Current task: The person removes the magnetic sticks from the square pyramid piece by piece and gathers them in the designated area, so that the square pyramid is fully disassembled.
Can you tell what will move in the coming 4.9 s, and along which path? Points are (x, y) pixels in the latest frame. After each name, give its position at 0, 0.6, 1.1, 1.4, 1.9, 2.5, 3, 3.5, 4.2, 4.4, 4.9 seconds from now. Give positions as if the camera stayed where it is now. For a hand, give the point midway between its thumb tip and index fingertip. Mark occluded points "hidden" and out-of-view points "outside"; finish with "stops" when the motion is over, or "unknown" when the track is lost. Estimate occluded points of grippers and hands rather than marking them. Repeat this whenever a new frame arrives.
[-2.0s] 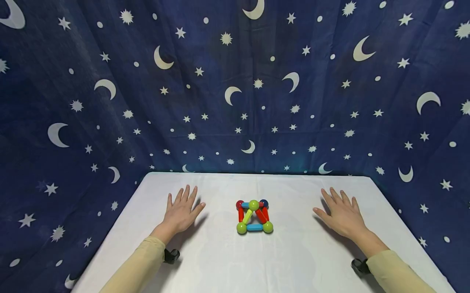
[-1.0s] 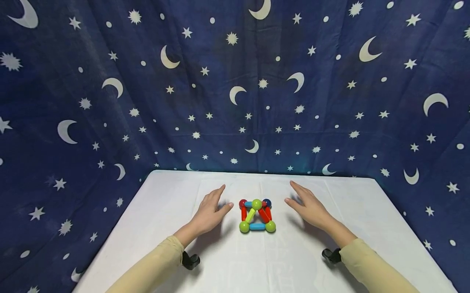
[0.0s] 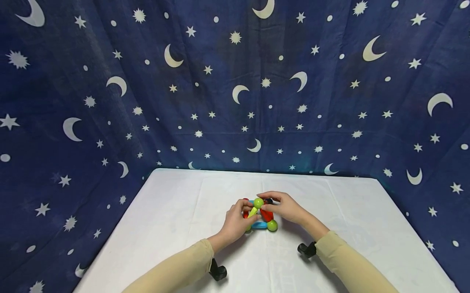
blue magnetic stick: (251, 203) hidden hidden hidden hidden hidden (265, 208) (265, 208) (264, 207) (264, 206) (263, 213)
lime green magnetic stick: (253, 212) (247, 209) (247, 209) (247, 208) (240, 206) (240, 201) (249, 194) (249, 193) (249, 194) (249, 194) (258, 191)
red magnetic stick: (265, 215) (257, 219) (257, 219) (257, 219) (258, 218) (254, 218) (247, 215) (248, 212) (240, 211) (236, 210) (239, 200)
left hand: (258, 211) (254, 208) (254, 209) (254, 208) (243, 203) (240, 209) (247, 205) (255, 211) (245, 206) (240, 209) (240, 210)

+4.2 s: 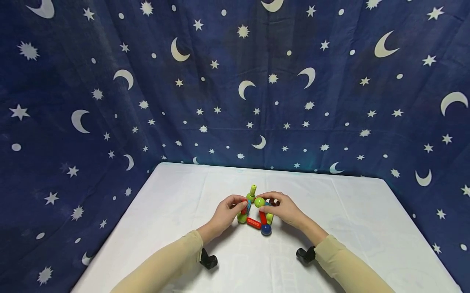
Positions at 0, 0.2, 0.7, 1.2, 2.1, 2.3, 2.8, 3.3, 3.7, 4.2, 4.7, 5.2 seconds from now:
green magnetic ball: (260, 203) (260, 203) (262, 201) (258, 201) (258, 201) (259, 201) (270, 205) (274, 207) (276, 209) (284, 218) (285, 217) (282, 213)
blue magnetic stick: (268, 204) (268, 204) (266, 210) (264, 216) (265, 216) (264, 216) (267, 216) (268, 218) (269, 217) (273, 222) (273, 221) (269, 217)
lime green magnetic stick: (253, 190) (253, 191) (262, 188) (275, 193) (275, 194) (275, 194) (273, 195) (272, 198) (271, 199) (272, 200) (271, 198) (269, 195)
red magnetic stick: (244, 208) (240, 206) (242, 196) (253, 188) (253, 188) (253, 188) (253, 189) (251, 190) (251, 190) (251, 190) (251, 189) (249, 186)
red magnetic stick: (263, 217) (262, 217) (259, 214) (250, 210) (250, 207) (249, 205) (242, 208) (240, 210) (236, 208) (236, 207) (236, 206) (234, 201)
left hand: (249, 203) (243, 205) (243, 207) (247, 198) (257, 207) (255, 205) (243, 203) (243, 209) (274, 217) (282, 221) (282, 221) (277, 217)
right hand: (260, 204) (259, 204) (262, 202) (260, 204) (260, 202) (260, 202) (270, 206) (275, 209) (277, 210) (285, 220) (286, 219) (285, 214)

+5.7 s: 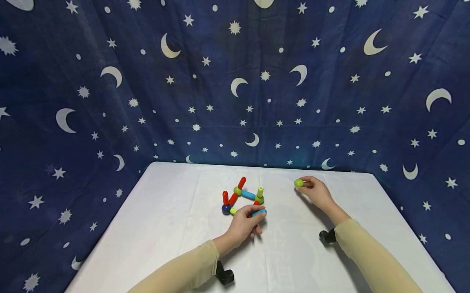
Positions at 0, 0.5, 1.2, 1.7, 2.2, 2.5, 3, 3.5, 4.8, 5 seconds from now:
blue magnetic stick: (259, 213) (258, 214) (259, 214) (268, 209) (269, 209) (269, 209) (270, 208) (277, 206) (304, 209) (304, 209)
left hand: (267, 212) (265, 214) (249, 219) (261, 217) stops
right hand: (301, 184) (301, 185) (301, 189) (271, 214) (272, 208) (273, 209) (273, 209) (281, 204) (308, 204) (309, 199)

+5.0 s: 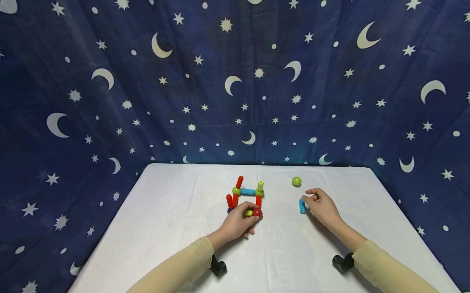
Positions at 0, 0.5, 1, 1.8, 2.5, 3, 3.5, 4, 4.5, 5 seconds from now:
lime green magnetic stick: (260, 186) (263, 190) (257, 209) (260, 208) (261, 204) (261, 204) (261, 203) (261, 203) (287, 194) (312, 205)
red magnetic stick: (239, 181) (243, 181) (253, 188) stops
red magnetic stick: (229, 201) (229, 198) (228, 190) (227, 184) stops
left hand: (260, 215) (258, 217) (239, 223) (251, 212) (255, 212) stops
right hand: (307, 196) (281, 194) (258, 210) (262, 209) (263, 204) (263, 205) (263, 204) (263, 204) (291, 194) (316, 204)

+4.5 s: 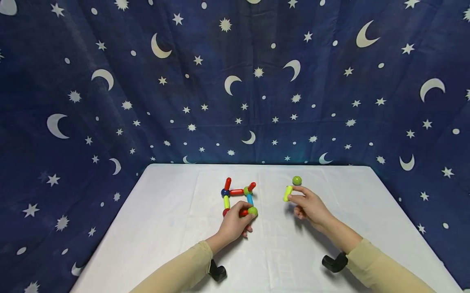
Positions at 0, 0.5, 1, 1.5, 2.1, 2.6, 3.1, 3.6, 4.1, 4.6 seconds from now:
lime green magnetic stick: (288, 194) (312, 204) stops
red magnetic stick: (252, 186) (252, 187) (251, 186) (258, 191) (259, 203) (256, 204) (258, 202) stops
red magnetic stick: (228, 184) (228, 183) (228, 184) (234, 184) (242, 187) (250, 185) stops
left hand: (256, 212) (256, 213) (256, 213) (258, 217) (246, 226) (235, 207) (250, 208) stops
right hand: (292, 193) (316, 203) (318, 203) (300, 192) (258, 205) (255, 205) (261, 202) stops

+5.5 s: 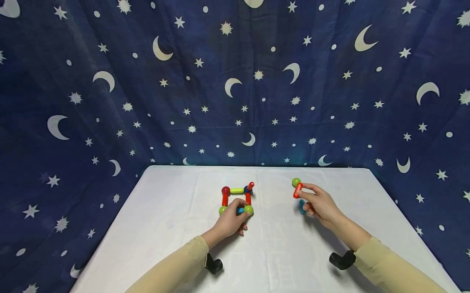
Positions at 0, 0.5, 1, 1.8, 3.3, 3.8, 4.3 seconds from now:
red magnetic stick: (297, 190) (322, 207) (322, 207) (320, 202) stops
red magnetic stick: (250, 186) (250, 187) (250, 187) (252, 183) (258, 200) stops
left hand: (251, 210) (251, 211) (251, 211) (253, 207) (249, 221) (240, 209) (254, 206)
right hand: (301, 190) (325, 205) (325, 206) (323, 200) (257, 201) (263, 198) (264, 200)

